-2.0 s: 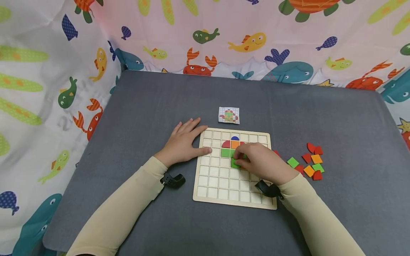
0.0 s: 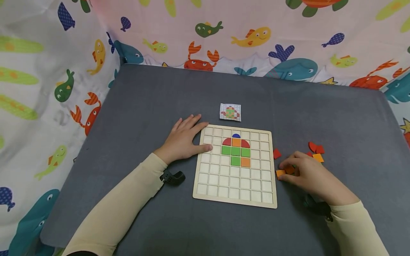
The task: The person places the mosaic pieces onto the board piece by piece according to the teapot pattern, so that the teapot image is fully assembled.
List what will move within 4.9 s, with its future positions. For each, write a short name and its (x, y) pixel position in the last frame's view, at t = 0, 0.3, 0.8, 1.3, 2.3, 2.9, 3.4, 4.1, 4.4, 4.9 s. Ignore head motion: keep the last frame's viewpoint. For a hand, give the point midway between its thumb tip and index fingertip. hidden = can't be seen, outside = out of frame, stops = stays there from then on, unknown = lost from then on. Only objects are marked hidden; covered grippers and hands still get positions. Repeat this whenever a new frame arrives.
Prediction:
orange square tile: (280, 174) (280, 172) (268, 159) (238, 157) (225, 160) stops
green square tile: (295, 161) (295, 161) (295, 161) (295, 161) (295, 161) (295, 161) (295, 161) (291, 162) (290, 157) (258, 165)
right hand: (279, 174) (279, 171) (270, 159) (242, 157) (229, 160) (266, 156) (286, 158) (290, 162) (287, 158) (261, 165)

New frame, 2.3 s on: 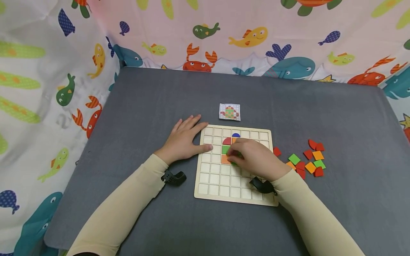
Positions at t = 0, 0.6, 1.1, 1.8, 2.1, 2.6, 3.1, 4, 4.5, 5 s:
green square tile: (294, 159) (294, 159) (294, 159) (291, 160) (289, 155) (258, 163) (245, 170) stops
right hand: (230, 159) (266, 155) (286, 156) (290, 160) (287, 156) (261, 164) (248, 172) (270, 164) (285, 170) (282, 169)

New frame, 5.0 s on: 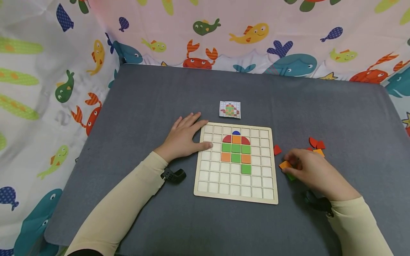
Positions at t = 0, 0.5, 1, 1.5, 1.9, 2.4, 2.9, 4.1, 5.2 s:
orange square tile: (284, 166) (266, 157) (239, 164) (235, 169) stops
green square tile: (291, 177) (291, 177) (291, 177) (291, 177) (291, 177) (291, 174) (291, 172) (252, 161) (224, 165)
right hand: (283, 167) (265, 160) (239, 165) (235, 169) (235, 169) (264, 166) (285, 172) (251, 162) (223, 164)

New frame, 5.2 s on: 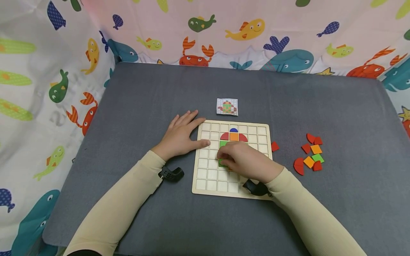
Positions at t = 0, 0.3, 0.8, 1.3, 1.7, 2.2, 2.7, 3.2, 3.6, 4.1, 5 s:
orange square tile: (316, 149) (316, 149) (316, 149) (315, 149) (315, 148) (312, 149) (303, 145) (258, 163) (244, 176) stops
right hand: (220, 162) (221, 164) (230, 163) (281, 150) (309, 147) (311, 150) (302, 146) (262, 164) (248, 177) (250, 176) (318, 156)

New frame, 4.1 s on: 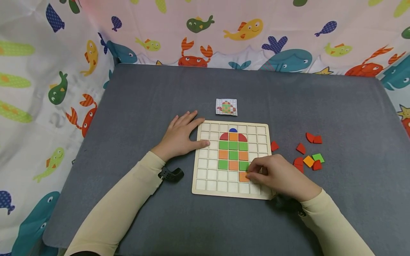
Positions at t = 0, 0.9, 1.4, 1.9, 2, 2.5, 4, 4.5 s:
green square tile: (318, 158) (318, 158) (317, 157) (311, 154) (309, 153) (267, 157) (233, 176) (233, 176)
right hand: (250, 176) (318, 155) (314, 158) (310, 153) (306, 152) (268, 158) (263, 164) (295, 159)

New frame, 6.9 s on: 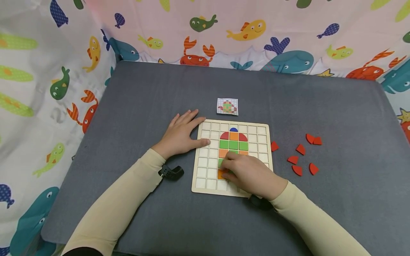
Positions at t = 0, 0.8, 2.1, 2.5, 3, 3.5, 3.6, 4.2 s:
red quarter-circle tile: hidden (274, 144) (253, 147) stops
red quarter-circle tile: (300, 149) (300, 149) (300, 149) (300, 149) (300, 149) (300, 148) (300, 148) (290, 144)
right hand: (223, 175) (271, 145) (256, 148) (252, 149) (279, 141) (296, 146) (295, 148) (289, 146)

